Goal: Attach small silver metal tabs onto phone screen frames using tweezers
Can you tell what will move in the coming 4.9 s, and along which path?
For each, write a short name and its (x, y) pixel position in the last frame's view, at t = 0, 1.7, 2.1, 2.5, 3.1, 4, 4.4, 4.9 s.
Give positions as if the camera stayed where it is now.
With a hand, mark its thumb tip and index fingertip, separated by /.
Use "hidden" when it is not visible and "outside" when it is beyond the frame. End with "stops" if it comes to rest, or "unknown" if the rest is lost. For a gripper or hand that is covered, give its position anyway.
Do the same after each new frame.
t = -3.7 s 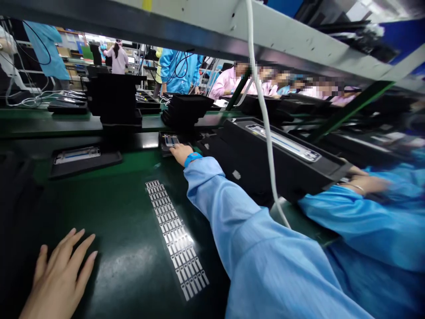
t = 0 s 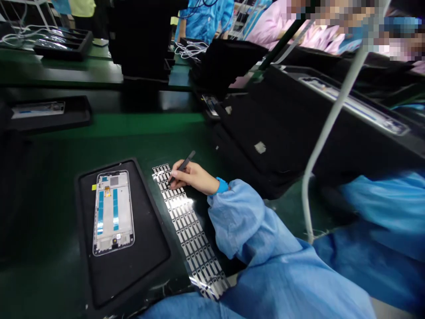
black tweezers: (182, 167) (186, 154) (183, 154) (184, 154) (185, 164) (187, 167) (195, 157) (195, 145)
clear sheet of silver tabs: (188, 230) (188, 230) (188, 230) (188, 230) (189, 218) (192, 224) (191, 221) (190, 219)
right hand: (172, 171)/(174, 171) (172, 157)/(176, 158) (170, 159)/(173, 160) (169, 157)/(174, 159) (172, 168)/(173, 168) (173, 170)/(173, 173) (185, 160)/(179, 156) (179, 145)/(182, 147)

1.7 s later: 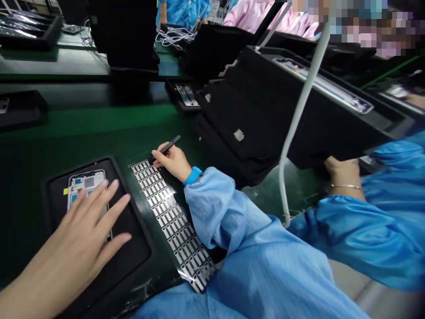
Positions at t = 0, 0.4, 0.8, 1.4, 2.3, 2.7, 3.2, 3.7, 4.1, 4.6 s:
black tweezers: (167, 147) (164, 148) (164, 147) (164, 158) (166, 161) (174, 149) (174, 137) (166, 141) (165, 139) (153, 141)
clear sheet of silver tabs: (170, 223) (170, 223) (170, 223) (172, 211) (175, 215) (174, 213) (140, 165) stops
small silver metal tab: hidden hidden hidden hidden hidden hidden hidden hidden (149, 155) (129, 158)
left hand: (124, 235)/(126, 202) (151, 185)/(154, 169) (149, 184)/(153, 170) (150, 169)/(143, 153) (148, 165)/(147, 166) (148, 170)/(147, 157) (147, 175)/(150, 163) (148, 177)/(152, 164) (149, 176)/(151, 164) (131, 165)/(132, 170)
right hand: (152, 152)/(157, 152) (150, 153)/(154, 154) (149, 152)/(155, 153) (151, 163)/(153, 163) (151, 164)/(152, 168) (163, 153)/(157, 149) (157, 139)/(162, 141) (151, 145)/(156, 145) (152, 143)/(157, 144) (130, 151)/(137, 148)

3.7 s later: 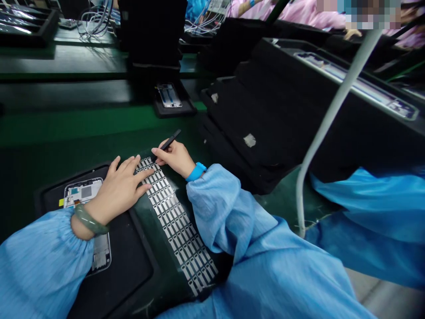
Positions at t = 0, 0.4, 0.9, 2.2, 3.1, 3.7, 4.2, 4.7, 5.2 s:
black tweezers: (167, 144) (167, 143) (153, 150) (95, 177) (97, 180) (96, 169) (97, 177) (96, 179) (94, 180)
small silver metal tab: hidden (150, 160) (127, 168) (75, 199) (80, 204) stops
left hand: (149, 184)/(153, 170) (149, 184)/(152, 170) (129, 176)/(130, 180) (82, 233)/(79, 212) (77, 231)/(81, 211) (81, 228)/(86, 208) stops
right hand: (151, 149)/(157, 149) (153, 147)/(158, 148) (127, 163)/(136, 157) (68, 189)/(89, 180) (74, 196)/(89, 188) (74, 172)/(91, 171) (80, 190)/(83, 184) (79, 192)/(81, 188) (79, 192)/(79, 190)

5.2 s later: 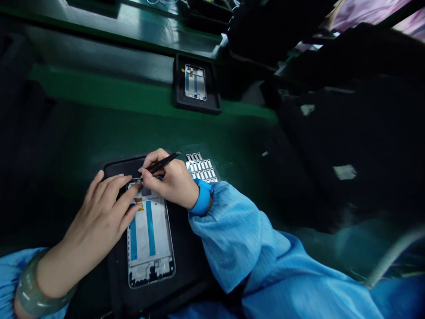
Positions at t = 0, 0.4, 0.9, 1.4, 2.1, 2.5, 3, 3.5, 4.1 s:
black tweezers: (161, 164) (160, 164) (157, 166) (160, 167) (160, 165) (165, 162) (161, 166) (163, 166) (166, 174)

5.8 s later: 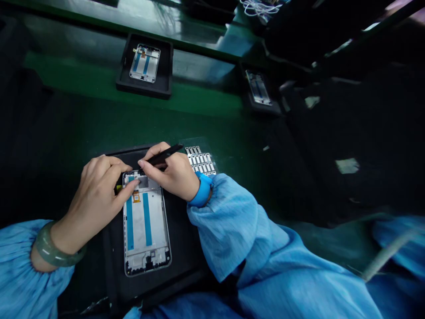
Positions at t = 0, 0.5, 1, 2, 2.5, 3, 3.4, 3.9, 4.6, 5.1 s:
black tweezers: (161, 157) (153, 155) (150, 164) (257, 83) (262, 128) (234, 143) (226, 142) (228, 141) (244, 148) (179, 151)
black tray with phone frame: (145, 66) (145, 66) (145, 66) (119, 46) (129, 120) (162, 221) (164, 226) stops
black tray with phone frame: (259, 90) (259, 90) (259, 90) (257, 76) (223, 79) stops
small silver metal tab: hidden hidden hidden hidden hidden hidden hidden (200, 150) (187, 158) (145, 168)
left hand: (134, 182)/(130, 169) (134, 182)/(131, 169) (133, 182)/(130, 170) (125, 69)/(116, 73) (133, 175)/(134, 161) (186, 281)/(185, 267) (202, 165)/(199, 151) (201, 163)/(197, 148) (186, 166)/(179, 168) (139, 199)/(133, 178)
right hand: (140, 163)/(144, 161) (134, 163)/(139, 159) (132, 169)/(135, 166) (247, 87)/(241, 96) (266, 108)/(236, 134) (216, 138)/(220, 142) (212, 138)/(216, 142) (216, 135)/(221, 139) (214, 150)/(217, 145) (157, 153)/(163, 154)

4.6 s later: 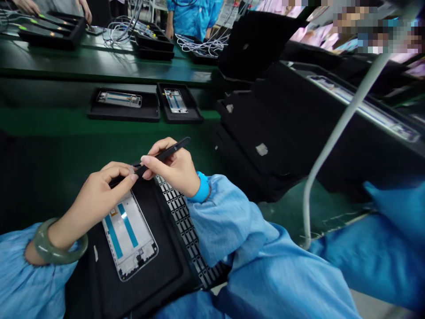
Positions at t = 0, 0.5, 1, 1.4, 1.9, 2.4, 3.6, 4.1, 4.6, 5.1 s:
black tweezers: (166, 153) (132, 166) (129, 170) (129, 170) (129, 165) (124, 162) (123, 168) (121, 170) (116, 172) (120, 169)
small silver metal tab: (135, 169) (106, 185) (104, 189) stops
left hand: (137, 176)/(136, 179) (107, 215)/(101, 198) (107, 216)/(104, 201) (106, 215)/(107, 196) (110, 216)/(111, 195) (111, 215)/(109, 192) (113, 215)/(112, 193) (113, 217)/(111, 193) (113, 217)/(111, 192) (110, 216)/(109, 193)
right hand: (142, 159)/(152, 155) (112, 170)/(122, 171) (107, 178)/(117, 176) (108, 179)/(116, 176) (107, 172)/(116, 169) (106, 171)/(113, 166) (106, 177)/(108, 173) (104, 178)/(108, 176) (101, 180)/(105, 178) (105, 178)/(106, 176)

